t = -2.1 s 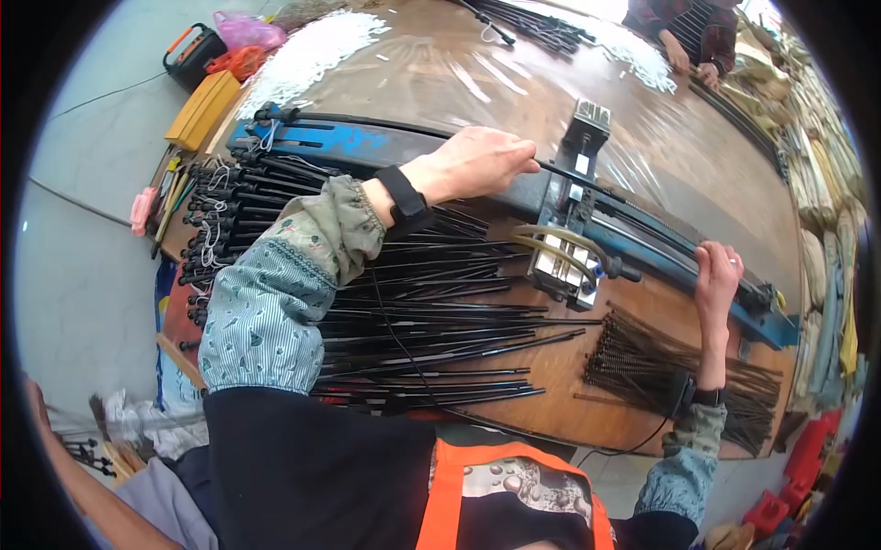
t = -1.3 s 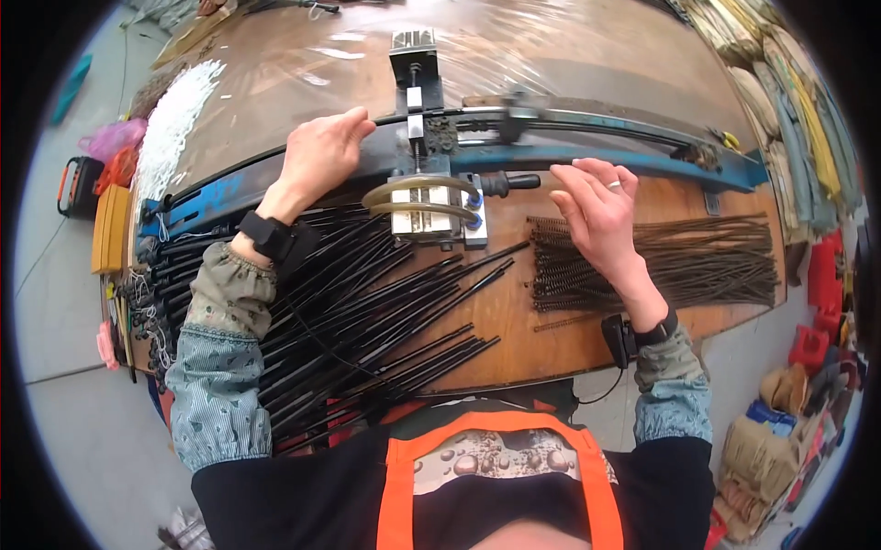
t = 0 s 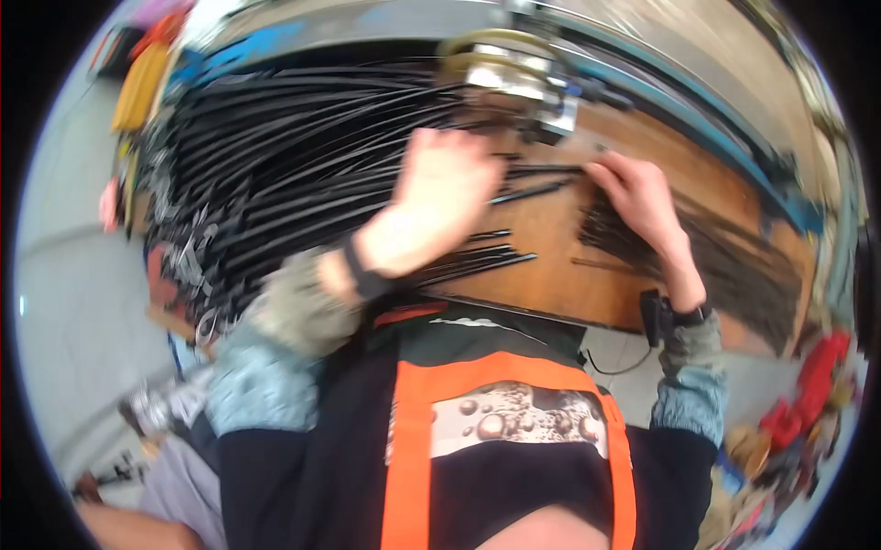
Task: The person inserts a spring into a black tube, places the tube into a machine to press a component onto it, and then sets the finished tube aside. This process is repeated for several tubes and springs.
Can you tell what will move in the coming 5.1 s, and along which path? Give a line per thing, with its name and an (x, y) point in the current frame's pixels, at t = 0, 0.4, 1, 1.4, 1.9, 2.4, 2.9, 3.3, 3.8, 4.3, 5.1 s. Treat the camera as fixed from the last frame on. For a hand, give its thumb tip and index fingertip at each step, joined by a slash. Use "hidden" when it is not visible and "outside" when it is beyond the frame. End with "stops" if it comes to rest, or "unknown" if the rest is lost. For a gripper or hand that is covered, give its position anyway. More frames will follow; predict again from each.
black tube: (406, 190) (400, 216) (571, 40) (631, 83) (574, 29) (478, 28) outside (215, 31) (267, 15) (343, 1) outside
long coil spring: (681, 247) (701, 237) (732, 224) (747, 248) (730, 187) (693, 163) outside outside outside hidden hidden
left hand: (472, 177)/(478, 166) (516, 188)/(519, 174) (631, 101)/(671, 101) (671, 134)/(698, 140) (621, 72)/(664, 79) (516, 56)/(574, 48) outside (245, 9)/outside (304, 6)/outside (479, 6)/(466, 1) (478, 6)/(466, 6)
right hand: (595, 169)/(601, 169) (626, 175)/(616, 177) (714, 213)/(752, 202) (721, 206)/(753, 187) (721, 190)/(726, 174) (671, 163)/(686, 150) (617, 53)/(617, 42) outside (644, 46)/(643, 42) (709, 103)/(711, 102) (649, 147)/(654, 121)

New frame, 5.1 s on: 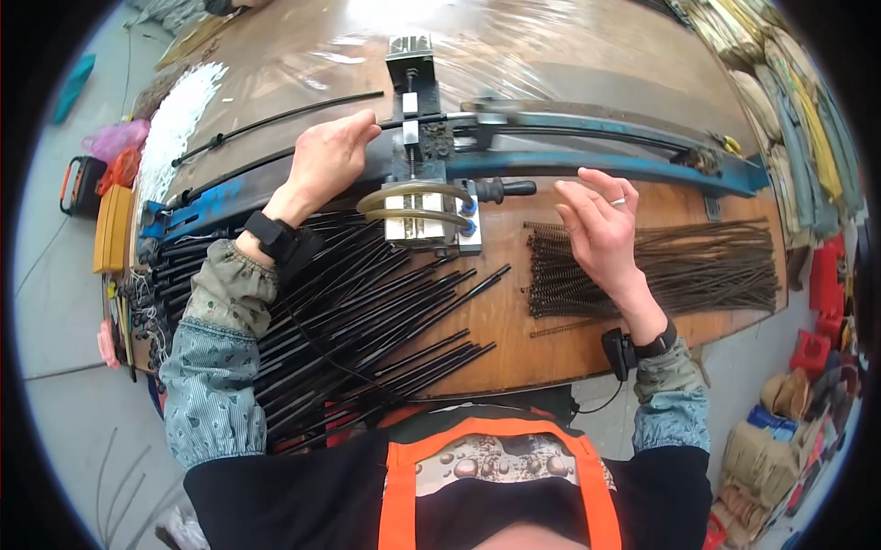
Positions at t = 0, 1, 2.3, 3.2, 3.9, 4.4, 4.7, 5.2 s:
black tube: (285, 153) (234, 111) hidden hidden (316, 21) stops
black tube: (385, 337) (385, 337) (458, 185) (512, 181) (398, 156) (219, 135) (174, 208) (188, 202)
long coil spring: hidden (635, 307) (695, 262) (686, 258) (637, 224) (507, 6) (346, 29) (318, 43)
left hand: (374, 131)/(365, 133) (295, 132)/(296, 114) (551, 218)/(584, 211) (590, 217)/(623, 205) (473, 187)/(517, 172) (248, 124)/(252, 94) (181, 200)/(176, 173) (197, 196)/(192, 167)
right hand: (563, 207)/(559, 182) (534, 310)/(549, 300) (650, 234)/(677, 202) (687, 230)/(703, 221) (620, 233)/(632, 209) (510, 134)/(506, 116) (395, 108)/(386, 91) (387, 120)/(387, 111)

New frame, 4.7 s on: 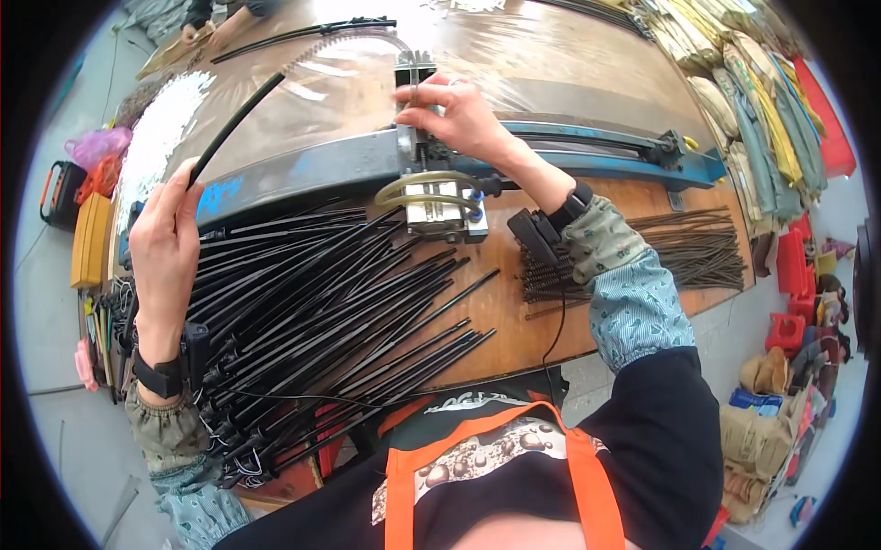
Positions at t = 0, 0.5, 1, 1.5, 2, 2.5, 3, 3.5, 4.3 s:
black tube: (175, 199) (186, 199) (292, 147) (286, 153) (271, 162) (275, 140) hidden hidden hidden
black tube: (379, 351) (379, 351) (379, 351) (379, 351) (379, 351) (379, 351) (379, 351) (353, 376) (485, 162)
long coil spring: (361, 36) (330, 47) hidden hidden hidden hidden hidden hidden hidden
long coil spring: hidden hidden hidden hidden hidden hidden (624, 284) (614, 274) (674, 242)
left hand: (196, 181)/(193, 153) (206, 183)/(203, 153) (364, 140)/(364, 131) (370, 131)/(364, 131) (368, 134)/(360, 136) (365, 125)/(363, 125) (355, 230)/(348, 227) (458, 324)/(454, 316) (551, 193)/(584, 182)
right hand: (400, 110)/(392, 95) (389, 122)/(389, 114) (584, 130)/(586, 129) (573, 127)/(578, 126) (539, 179)/(529, 156) (508, 186)/(508, 173) (531, 296)/(546, 285) (531, 262)/(528, 263) (631, 226)/(652, 196)

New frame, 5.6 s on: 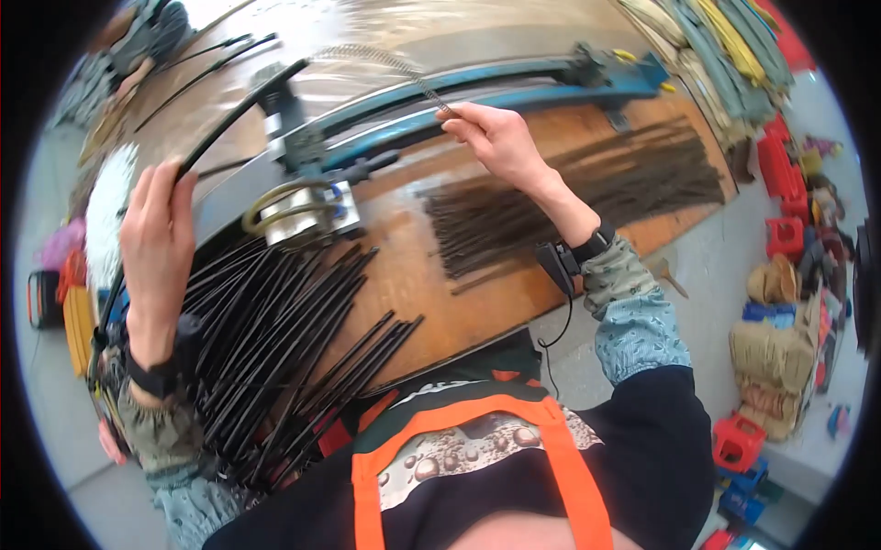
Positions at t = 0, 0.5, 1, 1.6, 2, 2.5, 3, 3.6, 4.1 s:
black tube: (162, 192) (119, 289) (138, 256) (199, 208) (194, 200) (204, 202) (200, 209) (146, 194) hidden
long coil spring: (385, 58) (184, 81) (237, 114) hidden hidden hidden hidden hidden hidden
left hand: (183, 179)/(181, 155) (115, 280)/(106, 264) (143, 248)/(137, 231) (263, 162)/(251, 165) (259, 147)/(250, 153) (254, 162)/(249, 164) (253, 165)/(244, 170) (204, 168)/(201, 163) (326, 349)/(316, 346)
right hand: (445, 118)/(439, 106) (248, 126)/(246, 123) (325, 104)/(332, 99) (458, 77)/(468, 77) (452, 71)/(462, 72) (448, 78)/(456, 81) (413, 168)/(402, 146) (462, 295)/(461, 281) (456, 268)/(460, 263)

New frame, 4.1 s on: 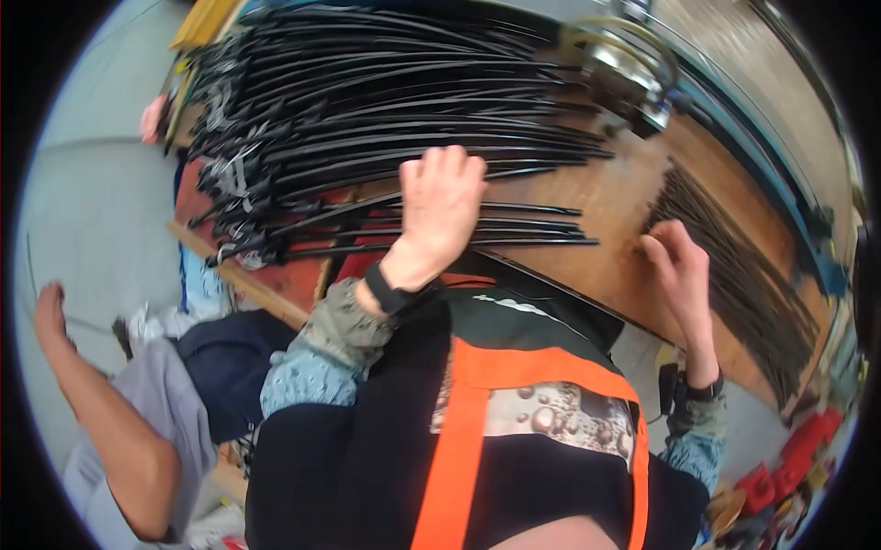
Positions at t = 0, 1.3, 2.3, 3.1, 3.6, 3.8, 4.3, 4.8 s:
black tube: (406, 191) (731, 118) (611, 33) outside outside outside outside outside
long coil spring: (723, 309) (780, 298) (749, 199) outside hidden hidden hidden hidden
left hand: (481, 184)/(477, 173) (727, 151)/(761, 171) (628, 50)/(674, 60) outside outside outside outside outside
right hand: (648, 240)/(653, 240) (763, 254)/(795, 248) (740, 174)/(756, 161) outside (764, 127)/(765, 127) (767, 135)/(768, 142) (754, 127)/(757, 133) (710, 155)/(719, 132)

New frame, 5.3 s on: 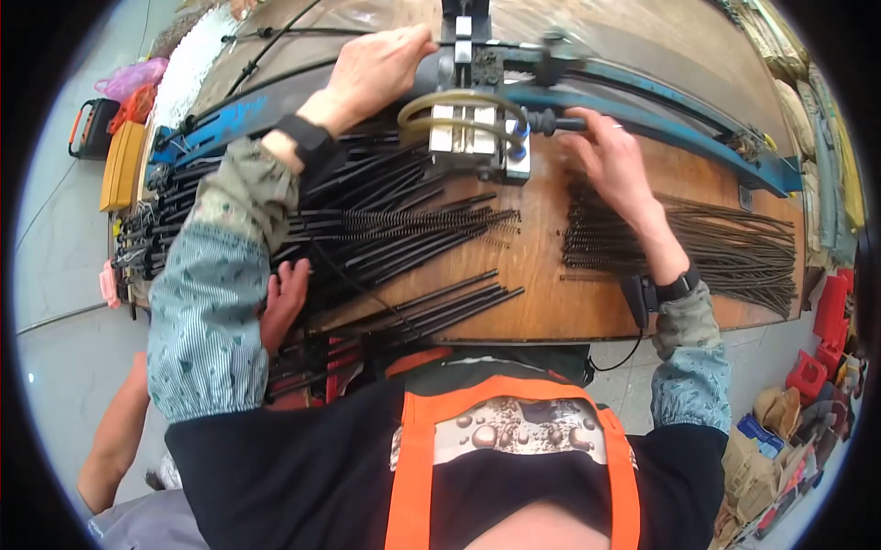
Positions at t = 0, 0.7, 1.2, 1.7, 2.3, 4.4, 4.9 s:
black tube: (385, 346) (385, 346) (418, 351) (420, 343) (566, 129) (348, 206) (340, 232)
long coil spring: hidden (665, 275) (667, 293) (665, 298) (714, 240) (553, 217) (539, 257)
left hand: (421, 46)/(408, 48) (392, 289)/(383, 284) (462, 338)/(464, 322) (474, 340)/(486, 317) (601, 160)/(627, 154) (405, 214)/(389, 214) (416, 246)/(394, 244)
right hand: (567, 148)/(573, 128) (572, 273)/(564, 258) (558, 280)/(555, 271) (568, 305)/(557, 283) (686, 209)/(715, 179) (529, 219)/(544, 212) (511, 272)/(524, 263)

